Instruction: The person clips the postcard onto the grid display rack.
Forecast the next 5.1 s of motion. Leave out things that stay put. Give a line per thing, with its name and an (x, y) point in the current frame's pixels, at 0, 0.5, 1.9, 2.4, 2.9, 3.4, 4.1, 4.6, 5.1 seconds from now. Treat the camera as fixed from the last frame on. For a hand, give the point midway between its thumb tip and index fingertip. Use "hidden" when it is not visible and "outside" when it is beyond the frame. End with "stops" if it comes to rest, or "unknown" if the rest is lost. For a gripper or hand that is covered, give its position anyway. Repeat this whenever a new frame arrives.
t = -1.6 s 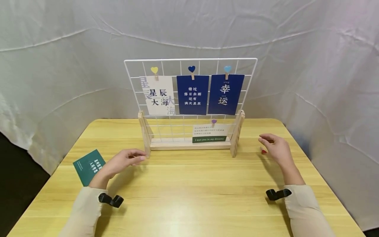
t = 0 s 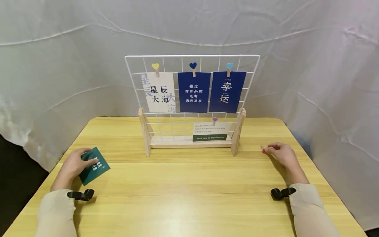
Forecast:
dark green postcard with white text: (93, 166) (94, 166) (106, 166) (112, 164) (116, 162) (126, 158) (138, 155) (146, 153) (152, 155)
small wooden clip with red heart: (264, 150) (263, 150) (262, 150) (260, 151) (258, 150) (258, 147) (257, 144) (253, 144) (243, 145)
left hand: (96, 155) (91, 157) (98, 157) (105, 149) (110, 144) (117, 141) (125, 144) (133, 147) (137, 147)
right hand: (267, 147) (267, 148) (264, 150) (265, 151) (262, 149) (261, 145) (260, 142) (256, 141) (245, 142)

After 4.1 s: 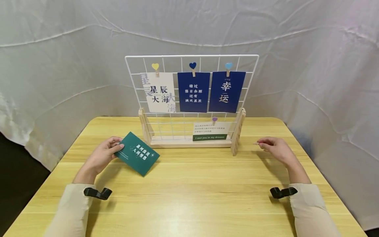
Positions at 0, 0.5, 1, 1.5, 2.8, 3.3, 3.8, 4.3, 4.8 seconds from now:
dark green postcard with white text: (138, 154) (146, 153) (153, 154) (157, 151) (173, 140) (174, 136) (174, 133) stops
small wooden clip with red heart: (257, 144) (253, 144) (243, 145) (231, 139) (203, 131) (193, 128) (184, 125) (179, 123) (176, 124)
left hand: (125, 143) (133, 146) (138, 146) (141, 148) (157, 141) (159, 138) (159, 135) stops
right hand: (260, 142) (256, 140) (245, 142) (234, 137) (204, 127) (194, 125) (184, 123) (178, 119) (175, 118)

